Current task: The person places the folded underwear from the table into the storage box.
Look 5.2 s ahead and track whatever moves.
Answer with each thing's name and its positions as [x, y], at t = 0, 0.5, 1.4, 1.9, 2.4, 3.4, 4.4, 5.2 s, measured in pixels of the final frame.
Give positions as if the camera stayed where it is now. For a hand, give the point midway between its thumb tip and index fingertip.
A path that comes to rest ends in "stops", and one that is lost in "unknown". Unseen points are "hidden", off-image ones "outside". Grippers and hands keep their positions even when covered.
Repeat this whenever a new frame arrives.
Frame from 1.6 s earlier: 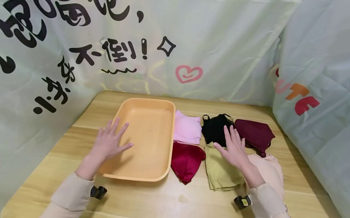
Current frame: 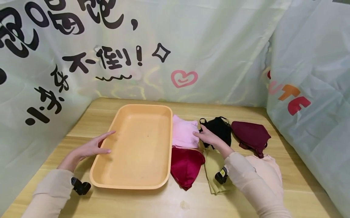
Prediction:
folded pink underwear: [185, 132] [185, 132] [185, 131] [194, 123] [185, 116] [156, 124] [155, 127] [153, 128]
right hand: [201, 129] [200, 126] [193, 127] [206, 118] [201, 111] [166, 117] [162, 118] [162, 119]

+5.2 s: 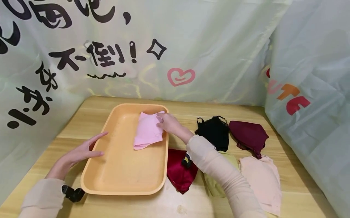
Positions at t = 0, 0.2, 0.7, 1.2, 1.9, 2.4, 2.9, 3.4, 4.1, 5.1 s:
right hand: [158, 120] [159, 119] [157, 124] [161, 128] [169, 129] [178, 132] [189, 133] [199, 133] [213, 133] [226, 132]

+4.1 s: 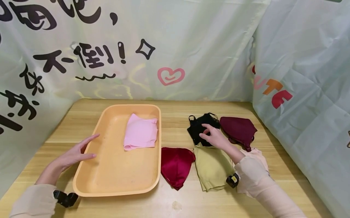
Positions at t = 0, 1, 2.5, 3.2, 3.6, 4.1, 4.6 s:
folded black bra: [203, 129] [203, 129] [202, 130] [200, 129] [201, 126] [197, 124] [192, 122]
right hand: [204, 129] [216, 128] [210, 127] [210, 123] [210, 120] [208, 117] [204, 115]

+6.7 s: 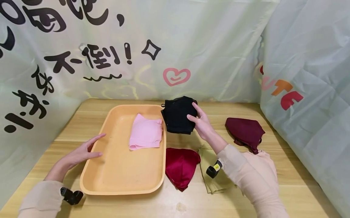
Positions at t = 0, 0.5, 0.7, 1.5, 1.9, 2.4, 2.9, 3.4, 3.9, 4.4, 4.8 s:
folded black bra: [179, 115] [174, 114] [172, 114] [161, 115] [156, 117] [149, 121] [149, 123] [147, 126] stops
right hand: [193, 109] [188, 108] [187, 108] [175, 107] [169, 108] [161, 112] [157, 115] [158, 117] [162, 118] [168, 119] [171, 120]

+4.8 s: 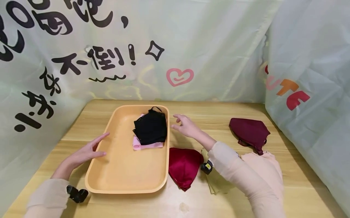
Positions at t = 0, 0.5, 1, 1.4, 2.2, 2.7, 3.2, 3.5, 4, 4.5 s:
right hand: [174, 121] [183, 120] [196, 119] [205, 117] [222, 116] [232, 114] [243, 114] [248, 115] [254, 117] [262, 119]

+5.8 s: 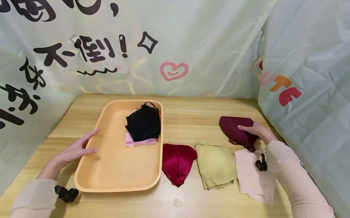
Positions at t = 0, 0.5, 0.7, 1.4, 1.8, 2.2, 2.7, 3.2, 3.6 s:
folded dark burgundy bra: [239, 130] [236, 129] [233, 128] [225, 120] [221, 117] [219, 113] [213, 109] [210, 107] [204, 105]
right hand: [250, 127] [248, 125] [251, 118] [242, 110] [239, 107] [233, 106] [229, 103] [224, 101] [218, 101]

